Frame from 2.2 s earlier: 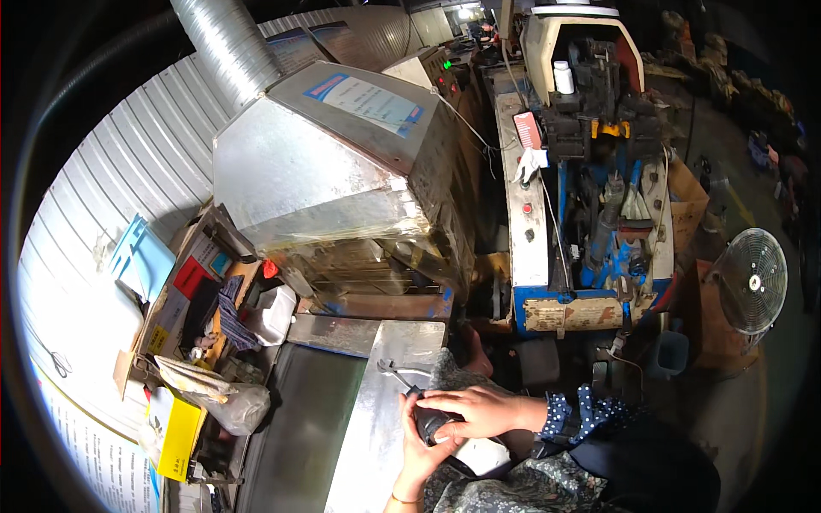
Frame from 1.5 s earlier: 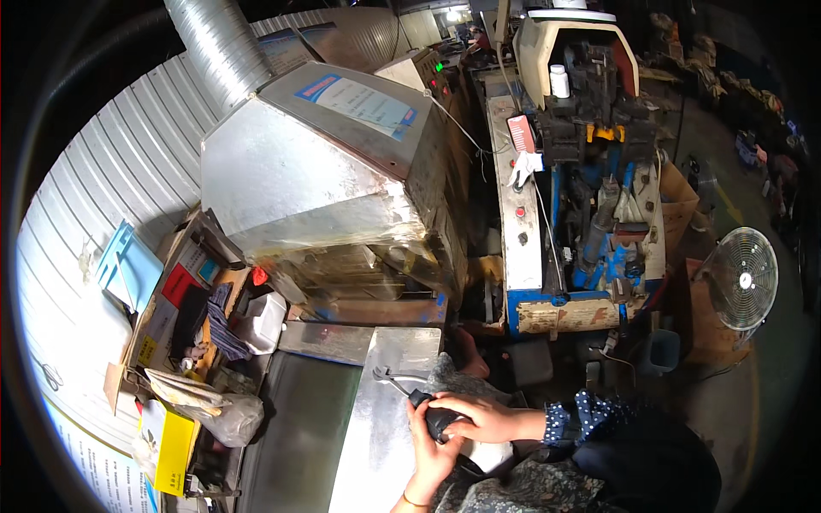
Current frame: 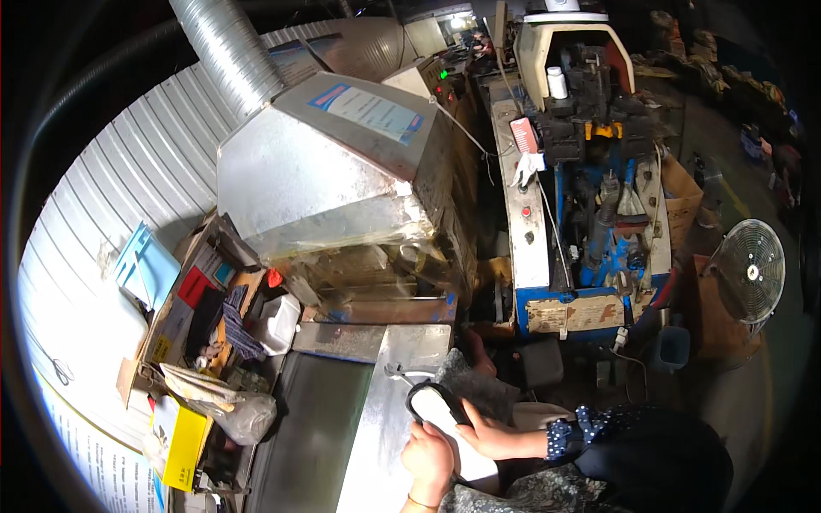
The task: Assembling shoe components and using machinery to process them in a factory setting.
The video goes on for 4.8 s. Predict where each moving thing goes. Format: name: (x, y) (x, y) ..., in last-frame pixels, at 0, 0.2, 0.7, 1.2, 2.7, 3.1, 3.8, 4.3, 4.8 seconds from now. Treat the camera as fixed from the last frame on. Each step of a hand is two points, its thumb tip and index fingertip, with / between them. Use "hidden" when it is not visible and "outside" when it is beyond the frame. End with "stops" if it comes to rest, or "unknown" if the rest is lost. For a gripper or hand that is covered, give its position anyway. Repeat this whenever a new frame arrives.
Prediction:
black shoe with white insole: (453, 436) (451, 434) (463, 439) (471, 445) (457, 450) (459, 446) (466, 439) (582, 418) (488, 380)
left hand: (427, 426)/(411, 421) (442, 436)/(418, 415) (406, 405)/(428, 388) (440, 410)/(441, 391) (435, 434)/(417, 399) (441, 425)/(423, 394) (460, 423)/(428, 389) (553, 440)/(561, 409) (423, 407)/(404, 397)
right hand: (457, 429)/(466, 400) (457, 434)/(464, 405) (474, 438)/(476, 406) (445, 405)/(431, 405) (438, 420)/(413, 404) unknown

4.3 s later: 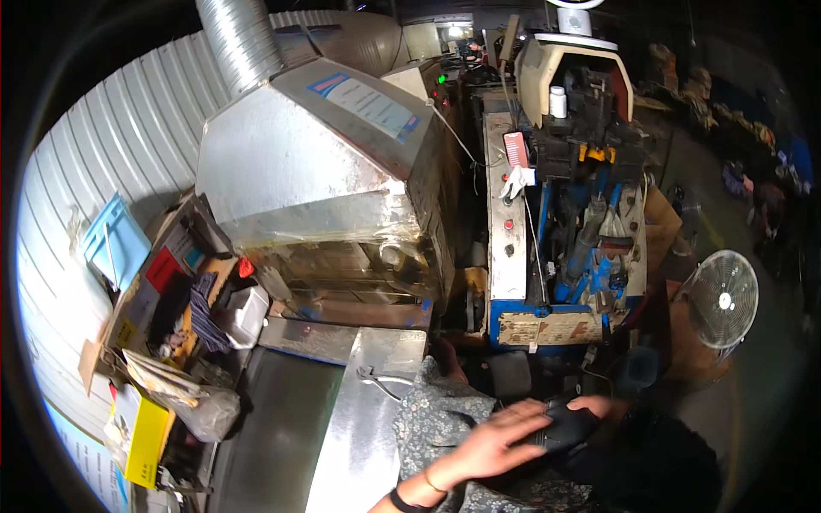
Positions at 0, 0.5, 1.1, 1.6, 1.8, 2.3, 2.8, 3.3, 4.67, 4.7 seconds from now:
black shoe with white insole: (559, 430) (462, 389) (385, 296) stops
left hand: (540, 450)/(547, 419) (394, 413)/(374, 401) (396, 412)/(377, 401) (391, 413)/(373, 402) (390, 412)/(371, 400) (389, 413)/(371, 403) (388, 414)/(370, 404) (388, 413)/(371, 402) outside outside
right hand: (563, 409)/(554, 420) (514, 354)/(493, 358) (379, 340)/(381, 325) (575, 334)/(578, 321) (587, 342)/(607, 312) (592, 325)/(595, 329) (598, 323)/(602, 323) (596, 323)/(602, 321) (608, 317)/(614, 311) (608, 317)/(614, 311)

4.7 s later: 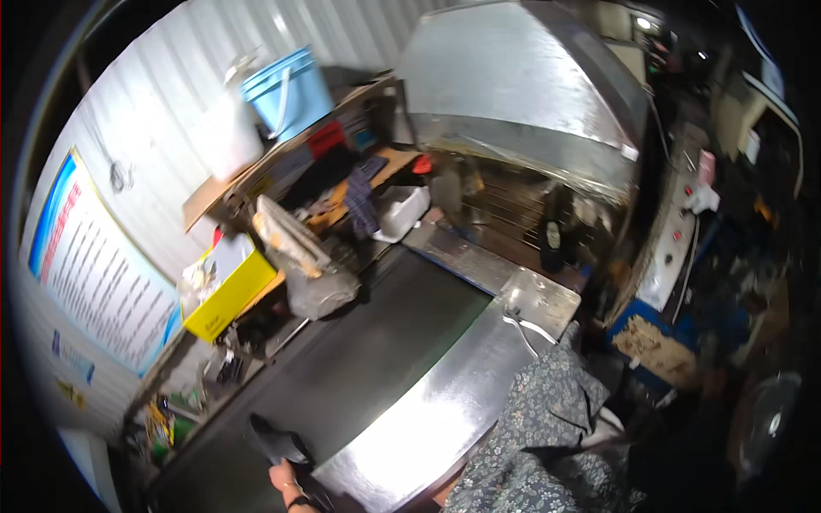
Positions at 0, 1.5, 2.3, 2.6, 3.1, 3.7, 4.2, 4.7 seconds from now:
black shoe with white insole: (278, 444) (624, 400) (669, 386) (647, 393) (639, 403) (636, 407) (632, 405) (639, 401)
left hand: (288, 459)/(275, 467) (552, 431)/(520, 384) (573, 386)/(564, 353) (539, 374)/(533, 368) (539, 366)/(537, 367) (572, 391)/(561, 344) (568, 399)/(555, 352) (572, 370)/(559, 336)
right hand: (712, 368)/(717, 366) (587, 337)/(583, 327) (591, 358)/(590, 343) (582, 358)/(582, 344) (572, 360)/(573, 347) (566, 374)/(564, 341) (565, 382)/(566, 352) (597, 384)/(590, 371)

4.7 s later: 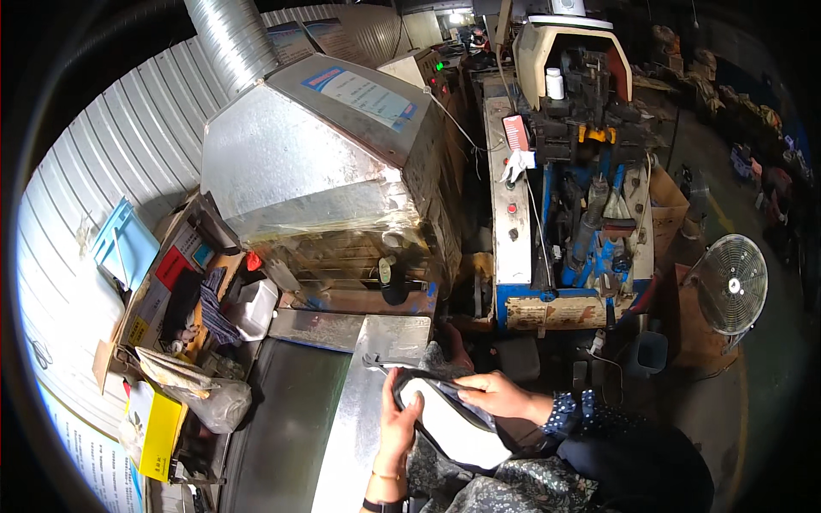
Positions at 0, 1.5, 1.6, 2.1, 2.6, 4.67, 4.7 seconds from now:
black shoe with white insole: (452, 421) (464, 415) (463, 417) (469, 428) (462, 438) (390, 313) (384, 305)
left hand: (423, 397)/(400, 372) (439, 445)/(414, 430) (427, 443)/(410, 423) (408, 416)/(407, 394) (429, 407)/(430, 387) (392, 403)/(374, 394) (392, 403)/(374, 394)
right hand: (461, 396)/(452, 386) (458, 430)/(464, 401) (463, 429)/(467, 399) (481, 439)/(480, 408) (427, 405)/(413, 401) (393, 303)/(394, 290) (381, 296)/(384, 280)

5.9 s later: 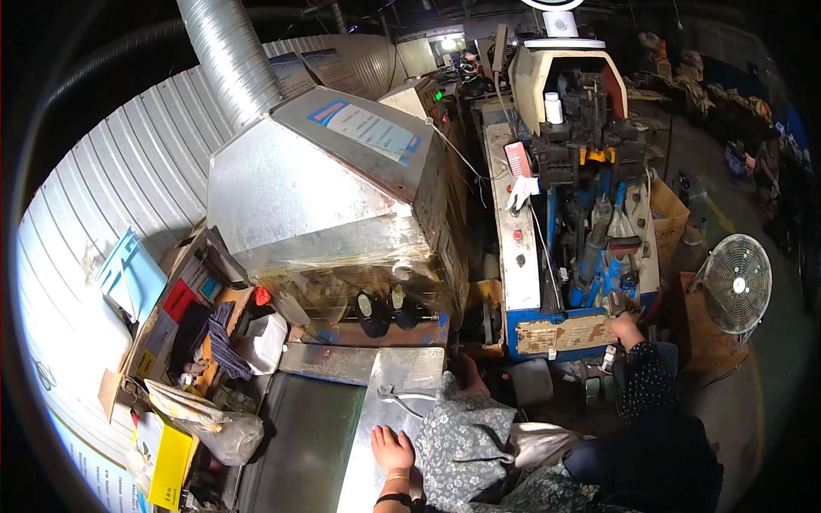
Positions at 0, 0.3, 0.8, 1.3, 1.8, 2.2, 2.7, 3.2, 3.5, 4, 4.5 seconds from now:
black shoe with white insole: outside outside outside outside outside outside (268, 512) (414, 462) (469, 470) (473, 457) (432, 450)
left hand: (402, 435)/(385, 427) (401, 437)/(384, 429) (400, 436)/(384, 429) (386, 458)/(379, 445) outside outside outside (431, 490)/(411, 473) (471, 447)/(429, 421) (440, 426)/(425, 406) (399, 434)/(392, 417)
right hand: (607, 324)/(613, 326) (609, 325)/(609, 330) (610, 324)/(609, 330) (613, 321)/(612, 330) (618, 313)/(620, 322) (626, 314)/(632, 311) (612, 333)/(620, 315) (419, 402)/(406, 369) (453, 422)/(446, 401) (436, 401)/(432, 398) (411, 411)/(408, 399)

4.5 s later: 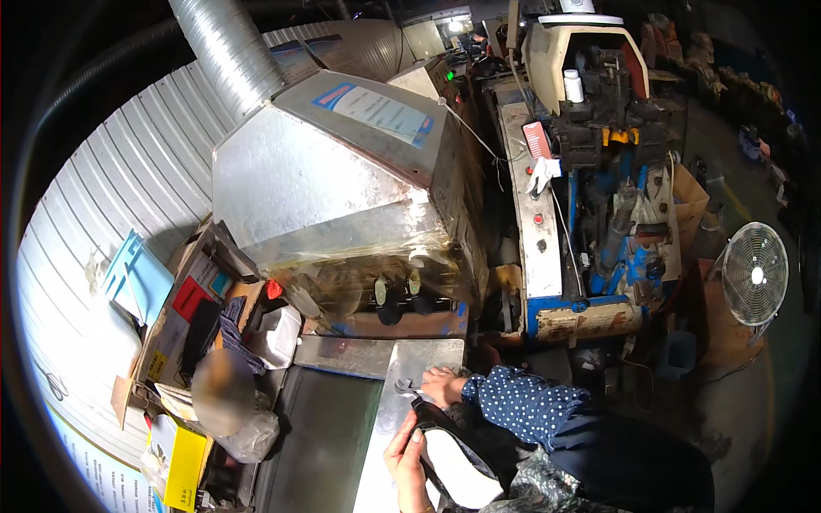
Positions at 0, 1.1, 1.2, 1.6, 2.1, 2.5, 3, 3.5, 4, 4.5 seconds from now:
black shoe with white insole: (455, 462) (485, 490) (475, 481) (480, 469) (496, 463) (485, 469) (487, 484) (483, 480) (492, 483) (483, 482)
metal lasting pliers: (413, 389) (518, 372) (536, 389) (497, 441) (510, 424) (505, 434) (502, 447) (498, 438) (503, 444) (506, 444)
left hand: (418, 435)/(411, 417) (451, 453)/(448, 449) (440, 432)/(439, 433) (446, 415)/(453, 419) (479, 422)/(466, 403) (476, 425)/(467, 408) (480, 447)/(457, 408) (467, 436)/(454, 412) (476, 437)/(466, 418) (475, 441)/(464, 423)
right hand: (429, 405)/(427, 392) (522, 386)/(528, 394) (539, 401)/(543, 405) (533, 439)/(516, 460) (538, 433)/(549, 448) (518, 453)/(522, 461) (508, 467)/(520, 469) (515, 461)/(529, 450) (512, 463)/(523, 456) (536, 458)/(528, 457)

